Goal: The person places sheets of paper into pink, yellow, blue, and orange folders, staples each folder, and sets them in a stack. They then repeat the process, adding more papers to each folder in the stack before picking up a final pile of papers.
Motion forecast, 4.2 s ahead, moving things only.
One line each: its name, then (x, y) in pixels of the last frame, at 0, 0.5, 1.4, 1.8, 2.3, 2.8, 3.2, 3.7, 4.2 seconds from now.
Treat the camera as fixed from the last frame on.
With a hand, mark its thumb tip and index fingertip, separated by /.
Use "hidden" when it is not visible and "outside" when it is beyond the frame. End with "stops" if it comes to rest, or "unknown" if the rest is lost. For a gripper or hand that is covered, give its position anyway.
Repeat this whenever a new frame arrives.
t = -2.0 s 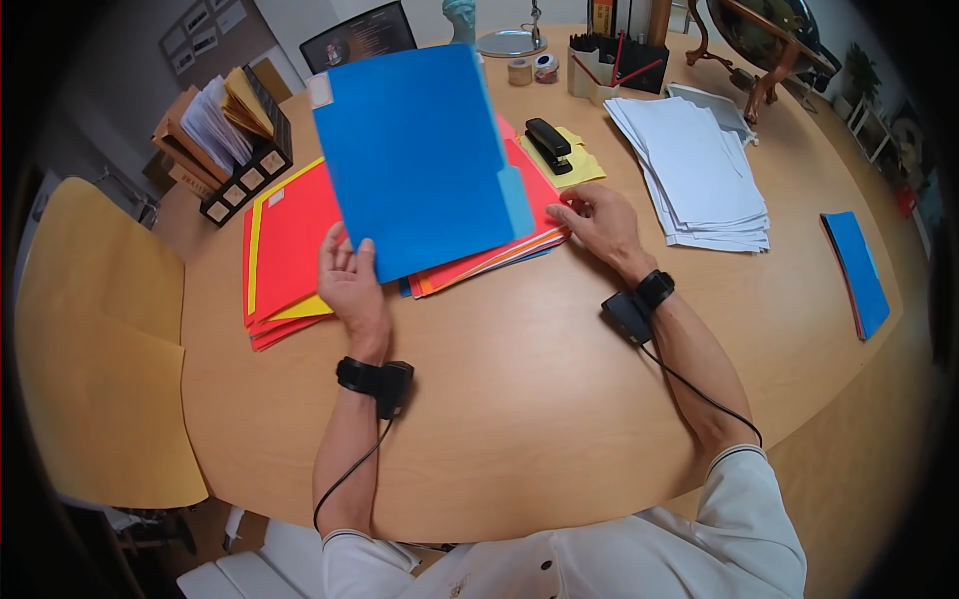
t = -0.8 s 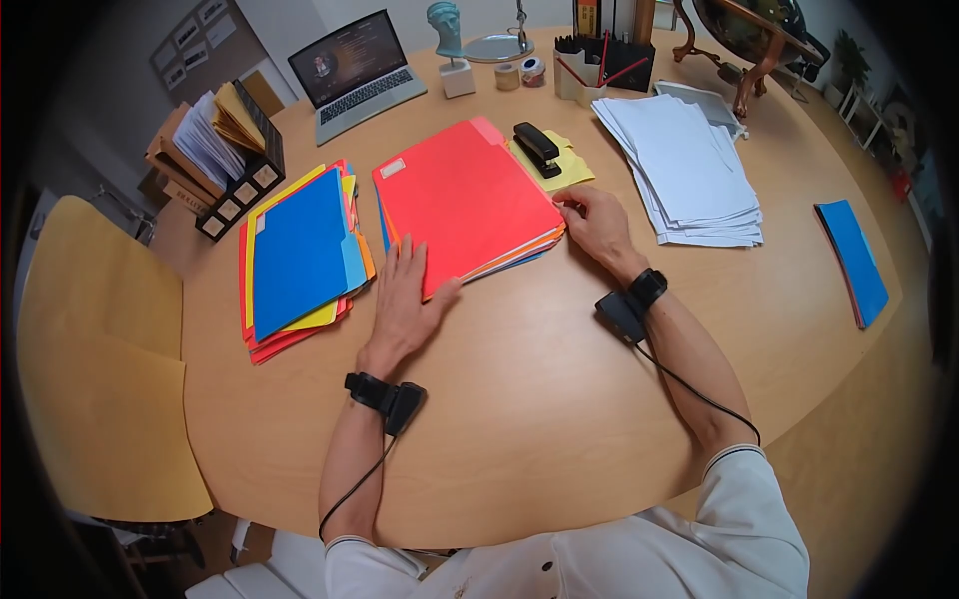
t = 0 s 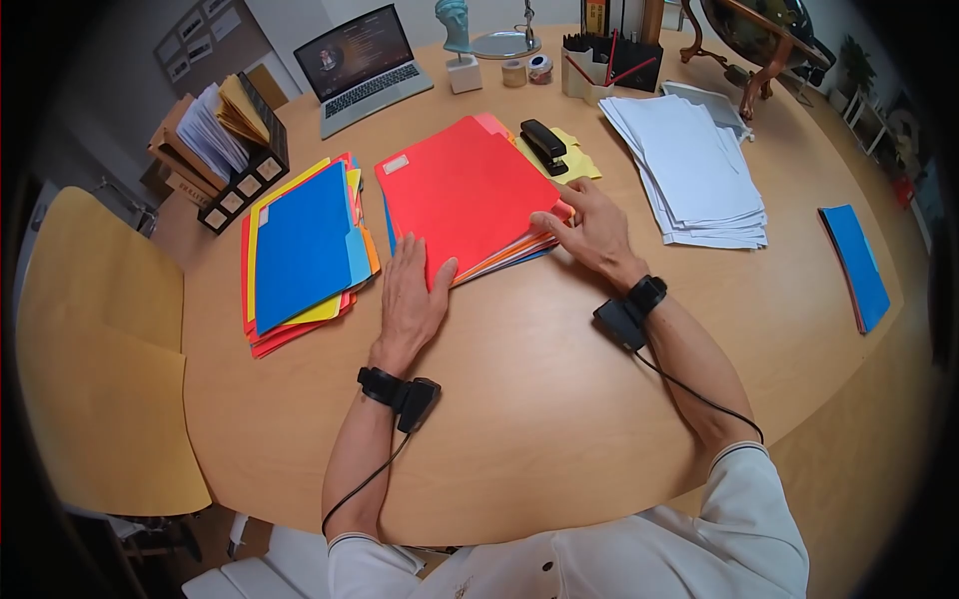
red folder: (466, 195) (454, 192) (397, 212) (407, 212) (422, 207) (423, 205) (424, 206) (424, 204) (454, 203)
white paper sheet: hidden (488, 225) (461, 196) (481, 173) (565, 145) (662, 158) (678, 161) stops
left hand: (459, 268)/(416, 239) (433, 265)/(419, 249) (401, 255)/(403, 273) (403, 255)/(405, 265) (404, 256)/(405, 263) (404, 256)/(404, 262) (403, 256)/(404, 261) (401, 255)/(401, 258) (394, 247)/(376, 231)
right hand: (534, 220)/(546, 188) (524, 235)/(527, 194) (533, 233)/(552, 226) (565, 202)/(574, 202) (657, 170)/(660, 174) (732, 188)/(730, 181) (743, 199)/(746, 191) (743, 196)/(755, 185) (676, 150)/(677, 143)

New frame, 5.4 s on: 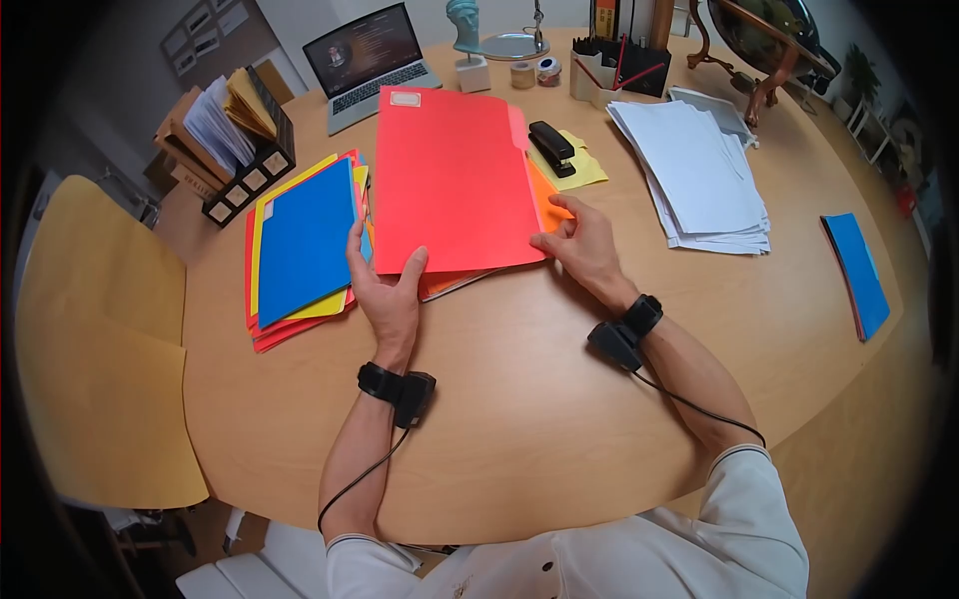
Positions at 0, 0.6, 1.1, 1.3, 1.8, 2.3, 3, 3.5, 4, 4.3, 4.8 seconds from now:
red folder: (454, 180) (420, 172) (298, 199) (286, 227) (284, 236) (289, 250) stops
orange folder: (545, 201) (545, 201) (545, 201) (545, 201) (545, 201) (469, 194) (435, 192) (394, 207) (394, 207) (410, 208) (418, 205)
white paper sheet: hidden hidden hidden hidden hidden hidden (475, 206) (475, 206) (469, 199) (505, 167) (621, 142)
left hand: (426, 247)/(378, 216) (392, 242)/(413, 250) (280, 265)/(304, 257) (263, 270)/(288, 267) (231, 286)/(266, 296) (443, 259)/(422, 237) (424, 256)/(414, 269) (408, 253)/(411, 265) stops
right hand: (536, 240)/(550, 205) (531, 244)/(535, 208) (555, 217)/(559, 201) (574, 210)/(574, 199) (584, 206)/(581, 196) (566, 204)/(578, 197) (532, 232)/(559, 219) (532, 235)/(562, 229) (538, 233)/(554, 232) (573, 202)/(581, 208) (676, 175)/(678, 178)

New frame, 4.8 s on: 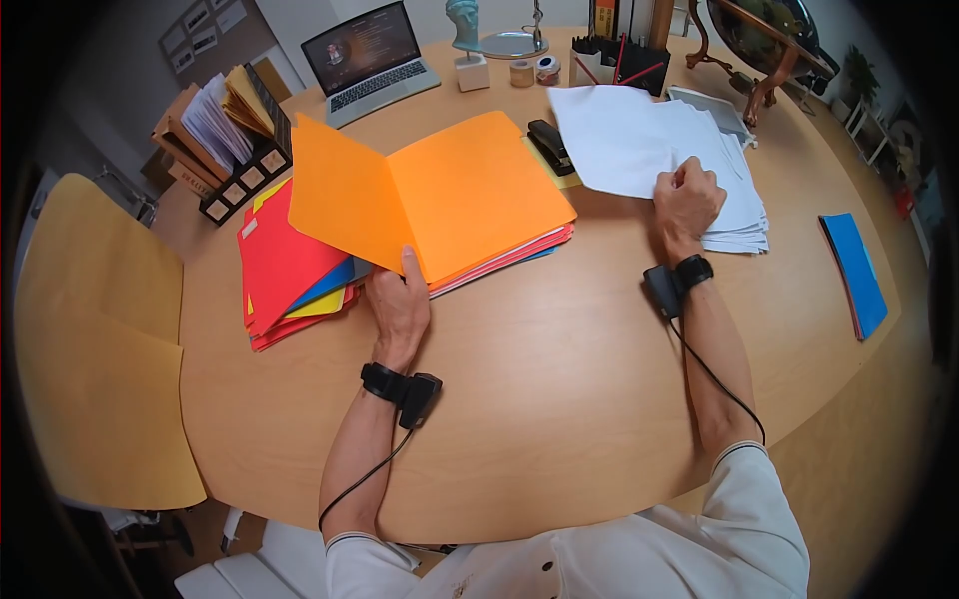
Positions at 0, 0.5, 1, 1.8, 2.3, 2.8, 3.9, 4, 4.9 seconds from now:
orange folder: (420, 202) (429, 200) (456, 200) (489, 190) (479, 187) (437, 197) (301, 232) (300, 232) (301, 266)
white paper sheet: (622, 141) (675, 153) stops
left hand: (407, 250)/(409, 257) (394, 246)/(392, 240) (396, 251)/(382, 230) (421, 252)/(414, 238) (396, 242)/(372, 216) (417, 248)/(413, 234) (261, 271)/(240, 279) (253, 274)/(227, 285) (464, 274)/(421, 236)
right hand: (676, 174)/(678, 178) (732, 190)/(736, 182) (723, 170)/(735, 158) (563, 200)/(575, 201) (563, 214)/(565, 214) (528, 236)/(526, 229) (578, 208)/(569, 198) (578, 209)/(570, 198) (552, 209)/(564, 201)

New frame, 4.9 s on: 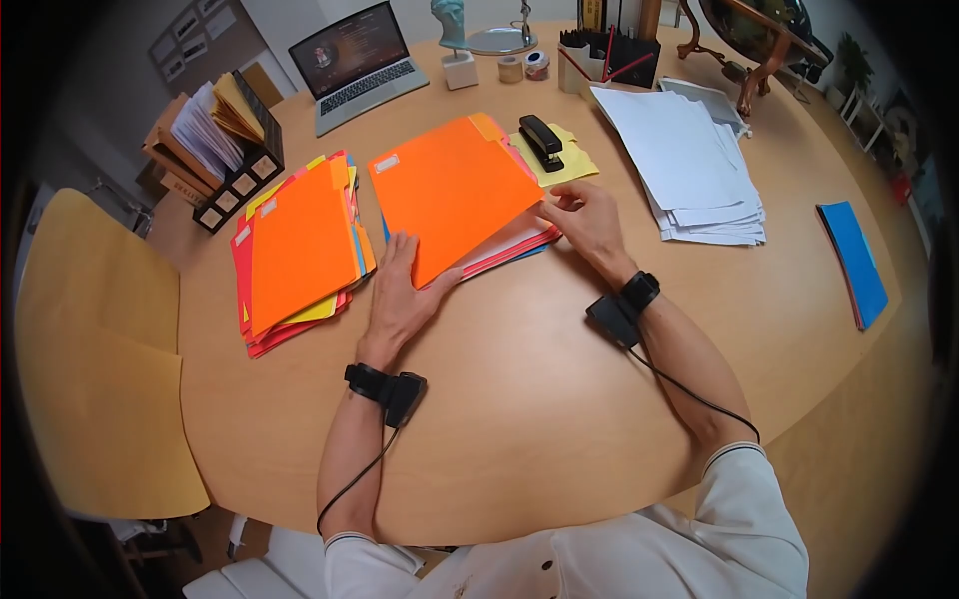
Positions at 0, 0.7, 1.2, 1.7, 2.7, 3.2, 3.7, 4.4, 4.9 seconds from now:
orange folder: (454, 193) (368, 192) (383, 210) (401, 209) (413, 201) (444, 184) (454, 187) (317, 222) (297, 244)
white paper sheet: (505, 237) (505, 237) (465, 187) (548, 157) (671, 150) stops
left hand: (455, 275)/(411, 238) (384, 252)/(390, 280) (393, 258)/(389, 260) (398, 258)/(391, 254) (388, 255)/(381, 252) (391, 251)/(378, 231) (406, 253)/(400, 242) (241, 280)/(238, 269) (237, 300)/(216, 303)
right hand: (542, 207)/(554, 198) (516, 242)/(549, 232) (542, 214)/(551, 222) (639, 171)/(642, 179) (731, 163)/(741, 167) (610, 164)/(614, 163) (549, 215)/(551, 210) (558, 209)/(557, 201) (557, 210)/(557, 201)

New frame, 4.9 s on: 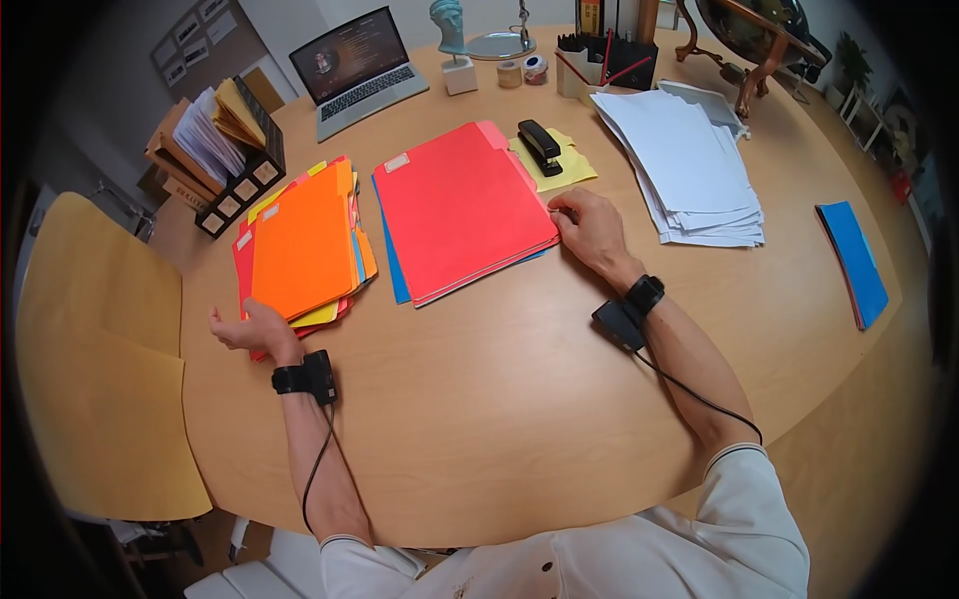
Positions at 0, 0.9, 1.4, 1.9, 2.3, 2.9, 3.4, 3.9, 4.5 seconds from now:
red folder: (463, 207) (450, 202) (402, 198) (394, 206) (430, 213) (445, 193) (446, 199) (412, 195) (298, 250)
white paper sheet: hidden (496, 249) (464, 210) (455, 195) (533, 173) (658, 153) (667, 151) stops
left hand: (239, 304)/(218, 307) (450, 275)/(408, 243) (399, 255)/(399, 264) (394, 253)/(389, 282) (393, 254)/(391, 278) (386, 264)/(380, 241) (392, 271)/(387, 251) (350, 252)/(340, 244) (242, 302)/(229, 299)
right hand: (556, 214)/(556, 206) (515, 229)/(545, 211) (509, 257)/(535, 234) (535, 234)/(541, 235) (623, 178)/(628, 186) (725, 180)/(728, 186) (734, 188)/(738, 193) (668, 160)/(668, 160) (560, 212)/(561, 209)

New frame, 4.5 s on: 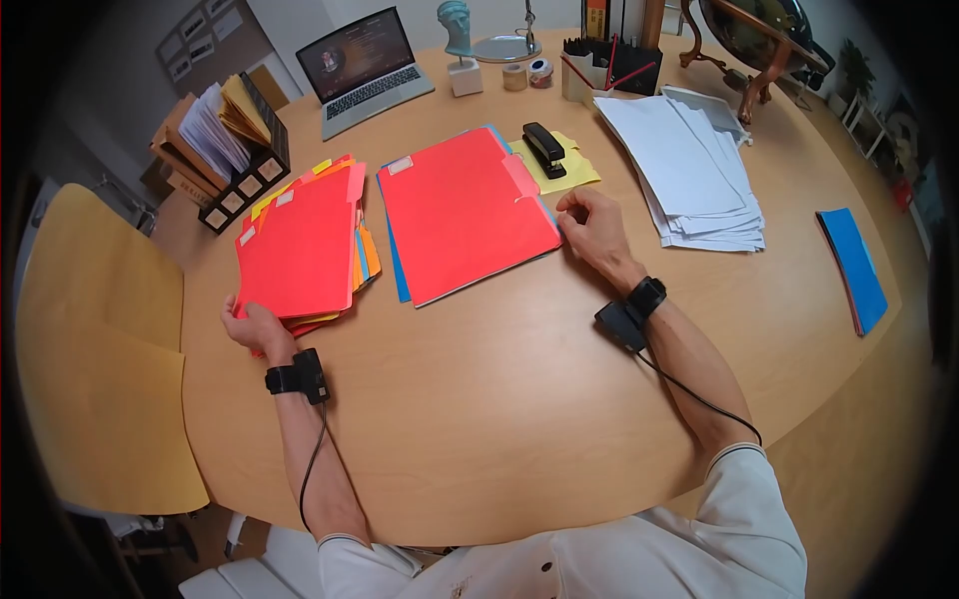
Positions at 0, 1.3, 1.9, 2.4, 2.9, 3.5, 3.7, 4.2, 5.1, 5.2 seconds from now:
red folder: (466, 213) (460, 209) (438, 196) (389, 201) (389, 199) (443, 198) (449, 198) (445, 197) (318, 205) (301, 222)
white paper sheet: hidden hidden (475, 220) (475, 220) (465, 204) (568, 159) (622, 147) (672, 156) stops
left hand: (245, 298)/(232, 294) (464, 285)/(418, 244) (422, 258)/(414, 248) (399, 252)/(394, 291) (399, 255)/(399, 288) (407, 263)/(403, 244) (402, 260)/(400, 237) (397, 258)/(392, 238) (262, 264)/(252, 249) (244, 279)/(233, 265)
right hand: (563, 214)/(564, 211) (556, 228)/(552, 221) (539, 238)/(552, 228) (517, 247)/(550, 232) (534, 233)/(543, 238) (659, 171)/(662, 183) (697, 173)/(697, 183) (736, 189)/(739, 197) (565, 217)/(567, 214) (565, 218)/(567, 214)

